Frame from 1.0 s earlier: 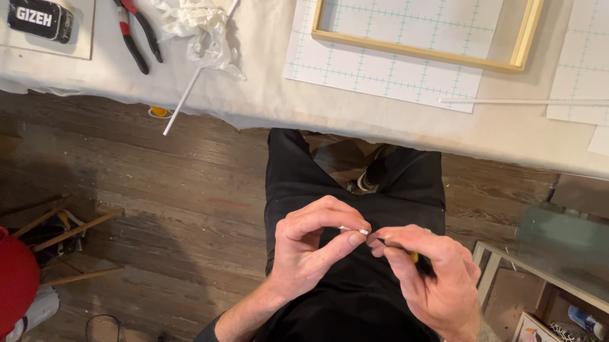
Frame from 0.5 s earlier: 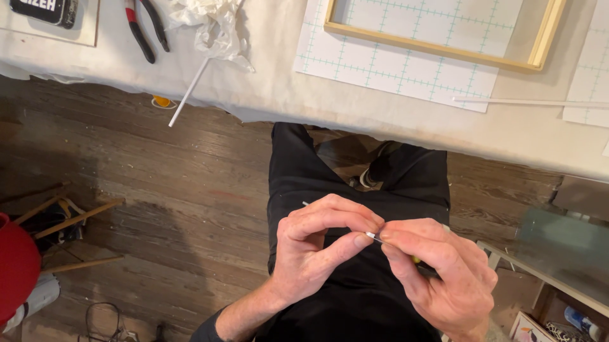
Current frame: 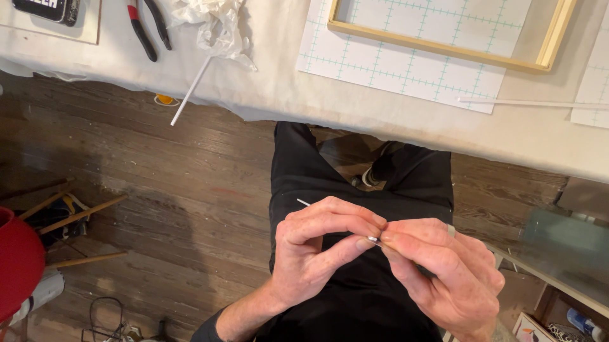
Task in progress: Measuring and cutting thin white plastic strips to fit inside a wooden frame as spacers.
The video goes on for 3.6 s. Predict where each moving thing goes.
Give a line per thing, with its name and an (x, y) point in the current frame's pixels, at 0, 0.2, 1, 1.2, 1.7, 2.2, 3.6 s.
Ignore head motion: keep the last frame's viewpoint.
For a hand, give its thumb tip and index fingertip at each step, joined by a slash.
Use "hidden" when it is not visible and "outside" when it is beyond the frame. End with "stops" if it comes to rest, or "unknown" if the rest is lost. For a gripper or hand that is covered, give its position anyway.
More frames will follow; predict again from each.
thin white plastic strip: (335, 219) (334, 219) (317, 208) (315, 209) (302, 215) (282, 226) (311, 247)
left hand: (369, 241)/(372, 230) (369, 242)/(373, 232) (371, 270)/(374, 253) (374, 271)/(377, 253) (378, 273)/(378, 254) (378, 267)/(379, 250) (382, 272)/(381, 255)
right hand: (380, 236)/(399, 230) (379, 240)/(399, 230) (374, 261)/(401, 249) (374, 261)/(404, 247) (377, 260)/(410, 247) (385, 261)/(405, 246) (393, 258)/(407, 251)

